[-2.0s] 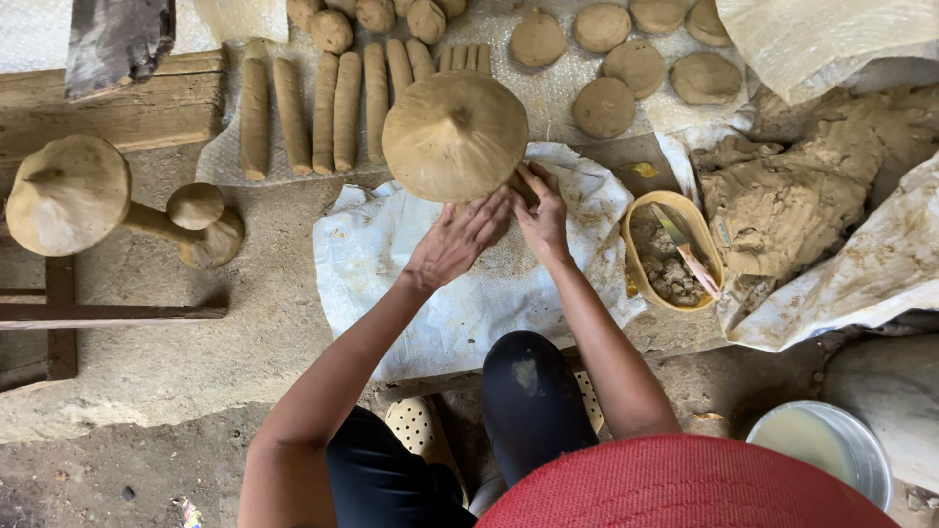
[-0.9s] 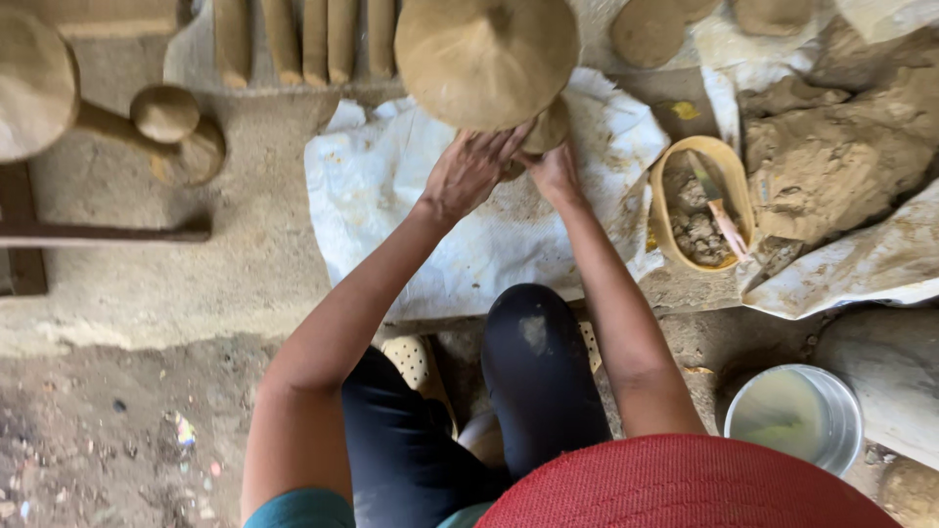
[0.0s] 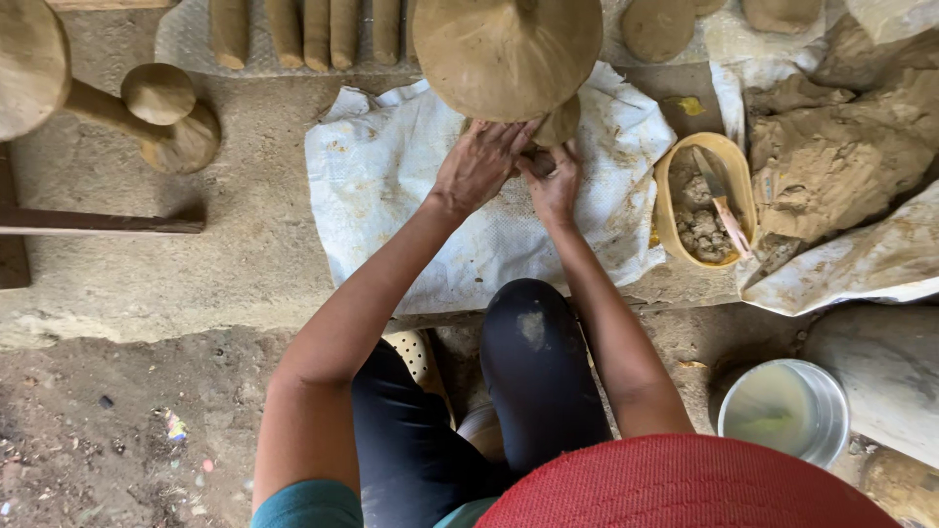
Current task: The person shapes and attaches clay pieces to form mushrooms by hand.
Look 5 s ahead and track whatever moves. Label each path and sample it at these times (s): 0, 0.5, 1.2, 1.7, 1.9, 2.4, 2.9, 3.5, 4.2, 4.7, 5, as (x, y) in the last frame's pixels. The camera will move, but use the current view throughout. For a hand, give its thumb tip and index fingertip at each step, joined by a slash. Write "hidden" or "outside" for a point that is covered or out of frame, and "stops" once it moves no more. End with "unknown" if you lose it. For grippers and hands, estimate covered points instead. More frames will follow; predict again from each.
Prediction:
clay mushroom sculpture with a large and a small cap: (512, 67) (501, 66) (491, 73) (488, 70) (488, 67) (498, 60) (501, 59) (503, 60) (504, 64) (492, 63) (492, 64)
left hand: (518, 174)/(536, 114) (511, 166)/(536, 111) (514, 181)/(534, 112) (511, 179)/(533, 112) (511, 180)/(532, 111) (506, 162)/(534, 109) (506, 161)/(532, 109) (491, 170)/(533, 117) (509, 172)/(535, 116) (501, 177)/(533, 112) (500, 177)/(532, 112)
right hand: (518, 158)/(533, 139) (532, 156)/(534, 148) (512, 143)/(547, 113) (511, 153)/(542, 122) (506, 150)/(545, 105) (493, 181)/(530, 106) (497, 181)/(534, 122) (505, 194)/(511, 188) (514, 166)/(528, 149) (509, 149)/(535, 128) (506, 156)/(534, 129)

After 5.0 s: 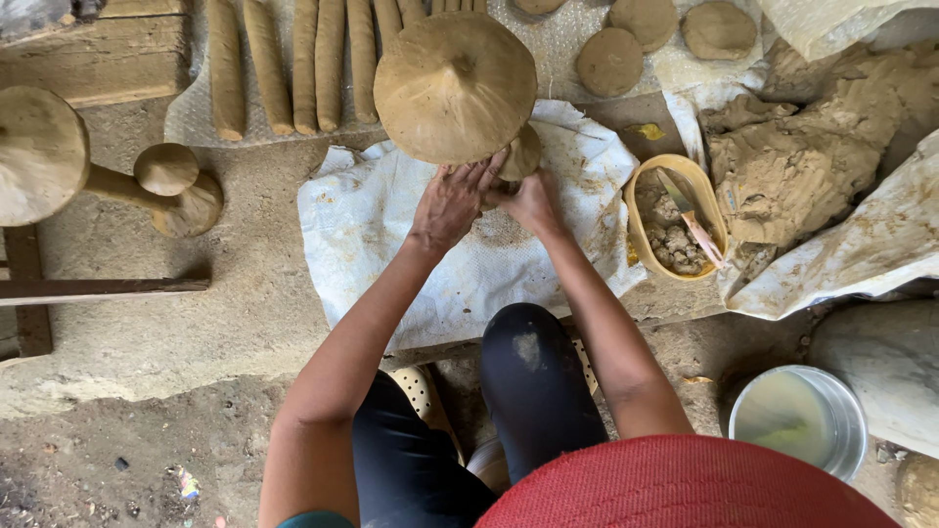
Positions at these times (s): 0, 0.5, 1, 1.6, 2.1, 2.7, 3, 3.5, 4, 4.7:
clay mushroom sculpture with a large and a small cap: (464, 110) (462, 109) (462, 109) (466, 109) (467, 108) (466, 104) (468, 110) (463, 128) (463, 128) (461, 138)
left hand: (480, 210)/(500, 148) (480, 207)/(498, 148) (479, 200)/(499, 148) (480, 197)/(500, 150) (482, 203)/(502, 150) (479, 191)/(501, 146) (468, 208)/(492, 166) (409, 273)/(403, 225) (411, 276)/(404, 233) (456, 205)/(425, 152)
right hand: (486, 190)/(509, 163) (483, 181)/(505, 158) (490, 186)/(507, 153) (500, 184)/(517, 174) (494, 184)/(510, 155) (510, 173)/(513, 162) (519, 206)/(522, 206) (537, 269)/(546, 242) (672, 269)/(667, 254) (514, 217)/(529, 182)

